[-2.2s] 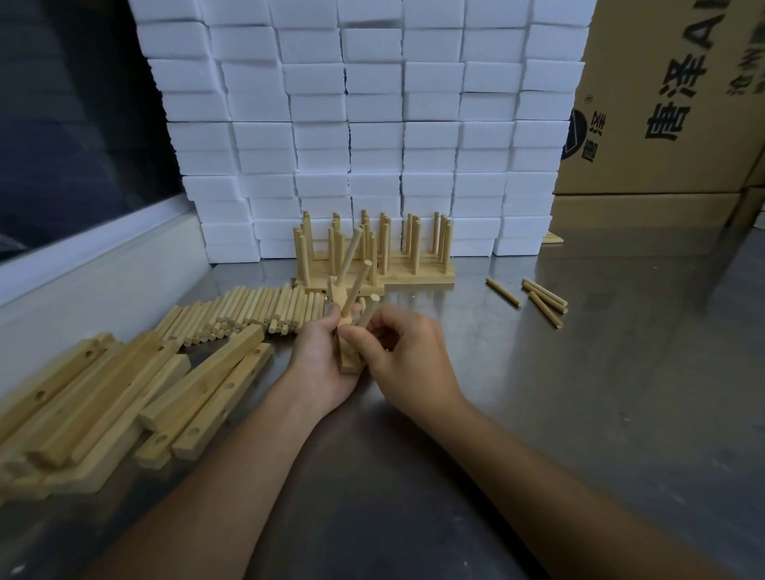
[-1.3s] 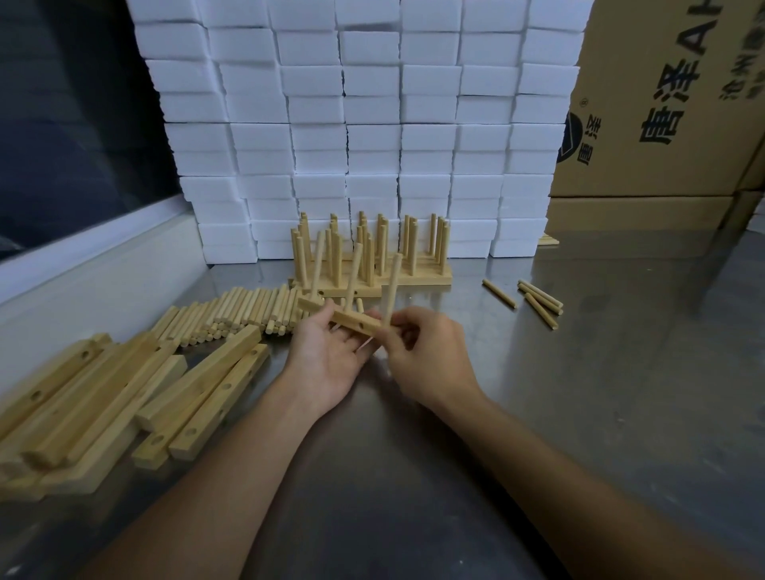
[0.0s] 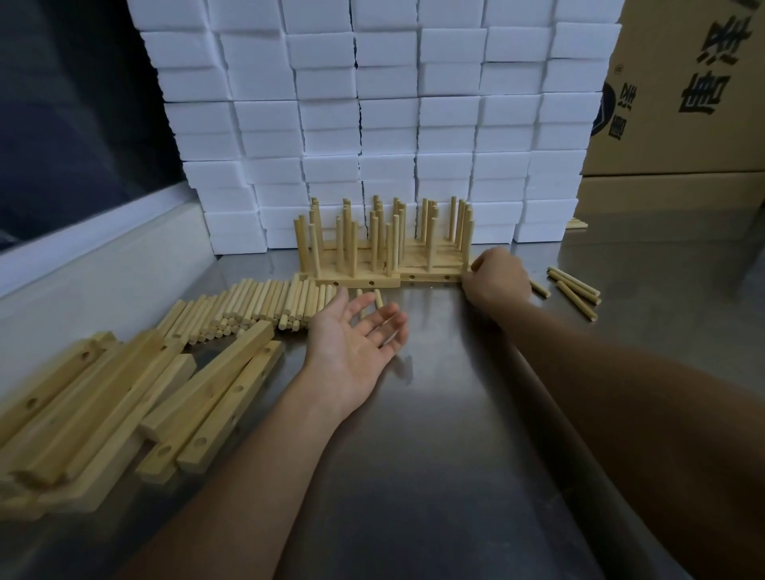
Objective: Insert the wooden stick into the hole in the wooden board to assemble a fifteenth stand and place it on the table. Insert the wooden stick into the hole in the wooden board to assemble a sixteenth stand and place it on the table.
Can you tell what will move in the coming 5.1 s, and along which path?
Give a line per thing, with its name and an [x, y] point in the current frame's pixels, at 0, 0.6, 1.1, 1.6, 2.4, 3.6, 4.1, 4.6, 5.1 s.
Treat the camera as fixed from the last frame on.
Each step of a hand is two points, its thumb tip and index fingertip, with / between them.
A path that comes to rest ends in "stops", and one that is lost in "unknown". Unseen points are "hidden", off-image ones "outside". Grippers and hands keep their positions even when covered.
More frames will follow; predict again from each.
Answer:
wooden board with holes: [210, 378] [210, 378] [210, 378] [248, 368] [315, 350] [366, 331] [340, 322] [330, 317] [330, 317]
left hand: [352, 286]/[381, 294] [353, 285]/[382, 293] [393, 298]/[402, 308] [296, 312]/[287, 303] [353, 271]/[346, 277] [355, 291]/[376, 298] [335, 288]/[353, 293] [318, 291]/[343, 281] [320, 290]/[345, 280]
right hand: [473, 272]/[475, 273] [435, 310]/[442, 303] [452, 313]/[451, 321] [455, 314]/[451, 326] [453, 315]/[451, 325] [449, 320]/[446, 327] [433, 335]/[434, 340] [372, 289]/[393, 292] [372, 301]/[379, 298]

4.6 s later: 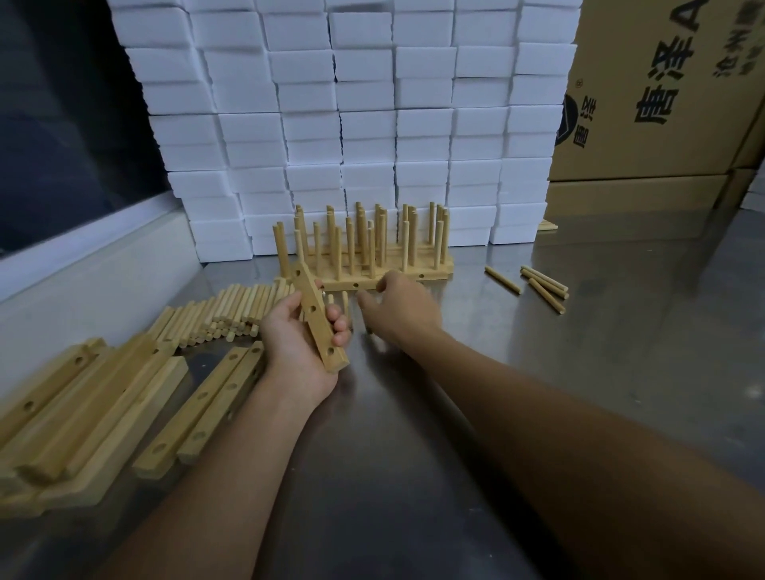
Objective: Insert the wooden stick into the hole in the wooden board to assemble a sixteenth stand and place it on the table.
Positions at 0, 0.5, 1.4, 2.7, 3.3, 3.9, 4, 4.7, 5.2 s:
wooden board with holes: [318, 316] [317, 315] [350, 312] [362, 315] [371, 318] [382, 311] [386, 310] [402, 305] [402, 299]
round wooden stick: [365, 306] [362, 303] [406, 285] [427, 286] [436, 297] [419, 286] [422, 288] [428, 299] [427, 291]
left hand: [305, 292]/[329, 282] [307, 292]/[331, 282] [350, 293]/[360, 289] [364, 295]/[373, 288] [376, 299]/[387, 296] [391, 311]/[391, 278] [397, 314]/[397, 276] [396, 303]/[413, 307] [396, 299]/[407, 279]
right hand: [357, 290]/[376, 293] [357, 301]/[364, 298] [406, 299]/[402, 283] [416, 283]/[419, 293] [411, 286]/[425, 312] [422, 288]/[419, 304] [424, 288]/[422, 299] [426, 297]/[421, 316] [431, 287]/[421, 295]

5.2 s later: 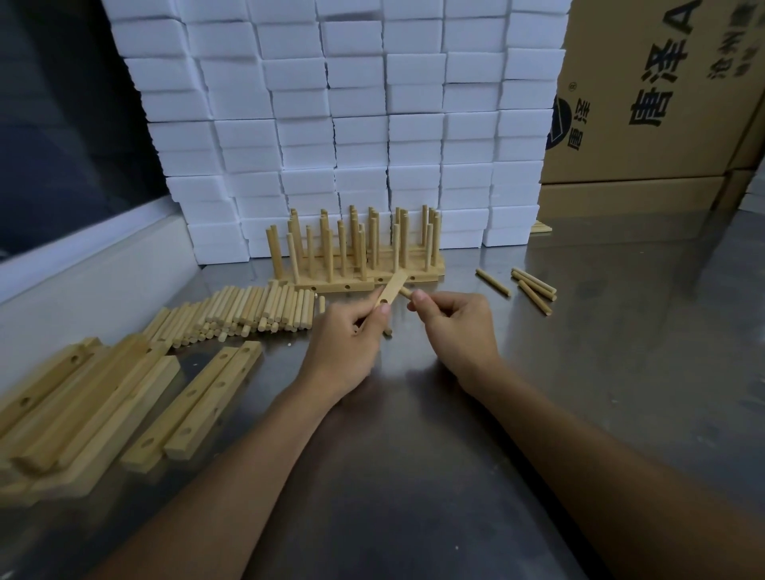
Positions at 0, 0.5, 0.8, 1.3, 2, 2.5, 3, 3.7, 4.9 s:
wooden board with holes: [382, 300] [334, 317] [315, 321] [319, 322] [339, 317] [339, 318] [338, 312] [350, 308] [357, 307]
round wooden stick: [408, 293] [361, 257] [316, 252] [324, 252] [338, 245] [343, 249] [338, 243] [361, 242] hidden
round wooden stick: [386, 331] [386, 331] [373, 311] [392, 322] [415, 283] [411, 288] [419, 311] [418, 274] hidden
left hand: [381, 301]/[392, 282] [324, 292]/[337, 290] [306, 292]/[331, 298] [320, 303]/[335, 299] [336, 294]/[352, 295] [352, 320]/[358, 304] [354, 310]/[358, 299] [362, 309]/[369, 302] [367, 327]/[373, 316]
right hand: [416, 289]/[406, 297] [434, 292]/[420, 305] [367, 327]/[368, 320] [399, 328]/[399, 321] [404, 275]/[419, 321] [402, 282]/[419, 319] [385, 297]/[414, 329] [420, 285]/[411, 271] [377, 280]/[381, 289]

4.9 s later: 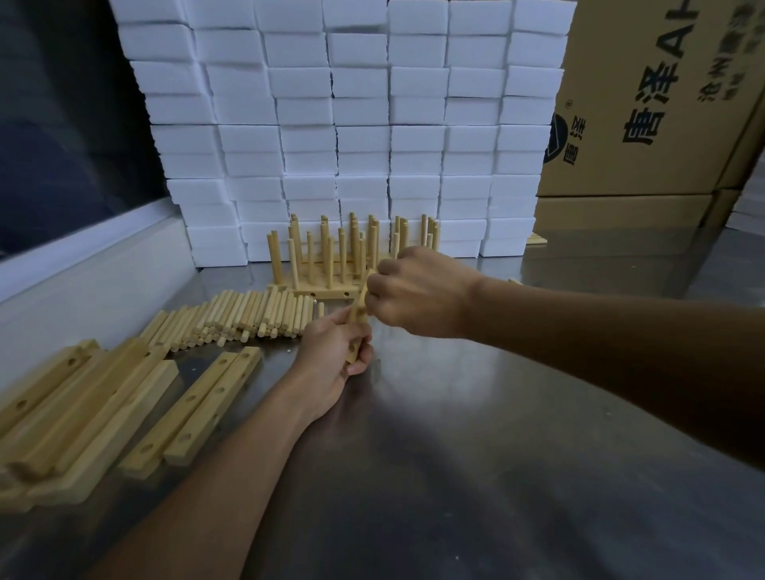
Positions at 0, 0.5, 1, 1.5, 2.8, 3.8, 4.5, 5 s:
wooden board with holes: [357, 315] [358, 317] [361, 316] [362, 314] [305, 322] [311, 324] [320, 323] [319, 323]
round wooden stick: hidden hidden hidden hidden [283, 259] [290, 257] [311, 258] [309, 257]
round wooden stick: hidden [373, 304] [372, 309] [374, 306] [297, 285] [301, 285] [315, 283] [315, 282]
round wooden stick: hidden hidden hidden hidden hidden [381, 303] [401, 298] [385, 305]
left hand: [367, 335]/[373, 325] [365, 338]/[377, 316] [366, 339]/[379, 317] [365, 338]/[379, 321] [299, 308]/[321, 308] [303, 307]/[327, 309] [315, 305]/[339, 307] [314, 306]/[339, 309]
right hand: [380, 289]/[383, 298] [368, 300]/[390, 301] [375, 302]/[392, 302] [384, 301]/[377, 301] [333, 310]/[340, 294] [384, 324]/[377, 302] [400, 299]/[398, 310] [406, 313]/[398, 293]

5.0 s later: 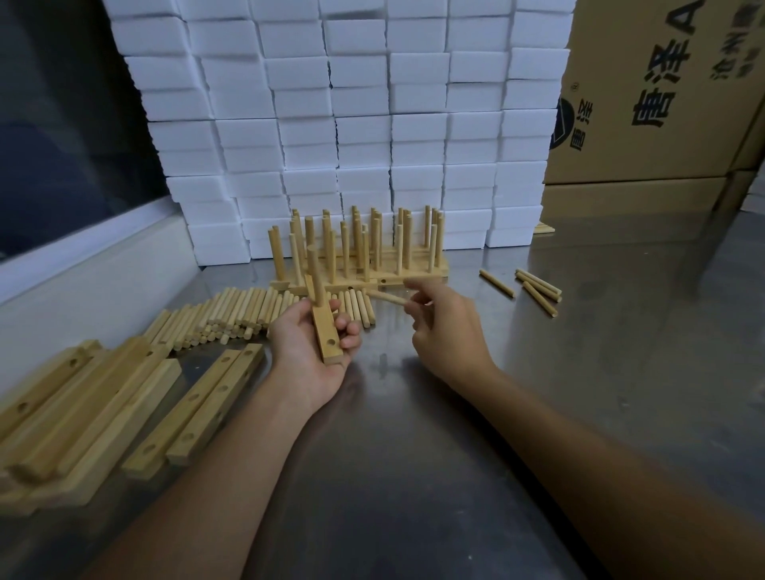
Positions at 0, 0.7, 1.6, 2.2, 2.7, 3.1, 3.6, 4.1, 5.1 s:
wooden board with holes: [323, 318] [325, 318] [330, 311] [325, 309] [332, 312] [335, 312] [329, 309] [370, 306] [418, 284]
round wooden stick: [311, 251] [319, 244] [347, 248] [344, 247] [359, 250] [353, 251] [326, 247] [352, 249] [385, 254]
round wooden stick: [317, 276] [326, 274] [345, 289] [344, 282] [369, 277] [361, 283] [348, 282] [390, 271] [422, 253]
round wooden stick: [390, 298] [400, 305] [346, 324] [352, 325] [357, 327] [361, 327] [386, 303] [427, 290] [459, 254]
left hand: [317, 301]/[342, 303] [320, 298]/[345, 301] [326, 293]/[357, 293] [331, 315]/[351, 320] [333, 312]/[351, 310] [333, 299]/[351, 297] [328, 300]/[348, 293] [334, 291]/[349, 296] [330, 290]/[354, 296]
right hand: [412, 306]/[403, 286] [379, 300]/[409, 321] [347, 324]/[342, 324] [342, 328]/[360, 331] [334, 330]/[342, 320] [349, 337]/[372, 340] [341, 333]/[351, 333] [400, 317]/[404, 318] [451, 287]/[457, 284]

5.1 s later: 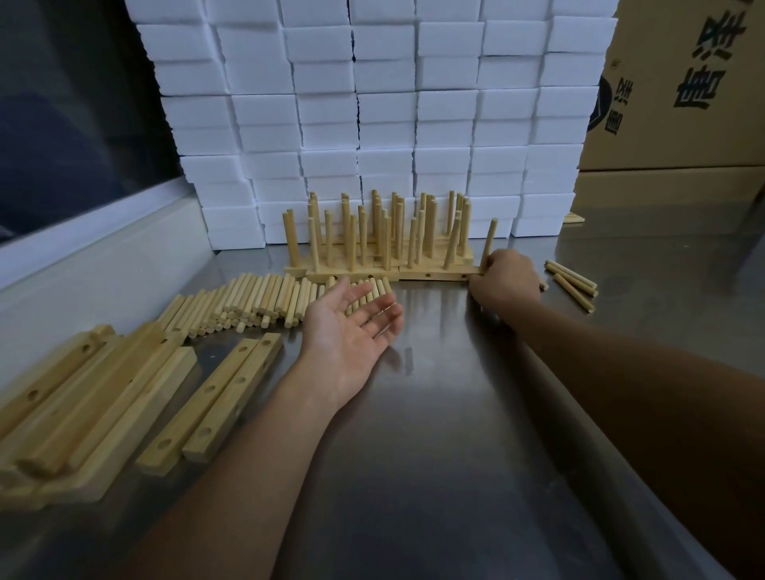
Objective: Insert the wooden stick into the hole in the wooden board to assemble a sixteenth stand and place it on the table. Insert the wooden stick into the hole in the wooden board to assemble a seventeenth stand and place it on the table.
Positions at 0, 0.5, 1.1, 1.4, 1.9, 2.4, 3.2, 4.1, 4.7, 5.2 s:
wooden board with holes: [235, 396] [235, 396] [256, 381] [268, 312] [304, 351] [332, 312] [342, 312] [365, 318] stops
round wooden stick: [388, 287] [388, 287] [388, 287] [388, 287] [388, 287] [388, 287] [391, 291] [426, 291] [432, 281] [422, 273]
left hand: [353, 278]/[378, 285] [360, 277]/[382, 285] [271, 317]/[258, 299] [322, 328]/[321, 323] [347, 293]/[342, 296] [331, 271]/[344, 285] [342, 288]/[356, 283] [374, 291]/[383, 284] stops
right hand: [478, 278]/[484, 274] [478, 281]/[480, 283] [469, 297]/[473, 299] [465, 300]/[470, 302] [407, 320]/[412, 289] [390, 301]/[395, 291] [384, 297]/[389, 302] [402, 283]/[415, 303] [420, 275]/[419, 279] [427, 293]/[422, 266]

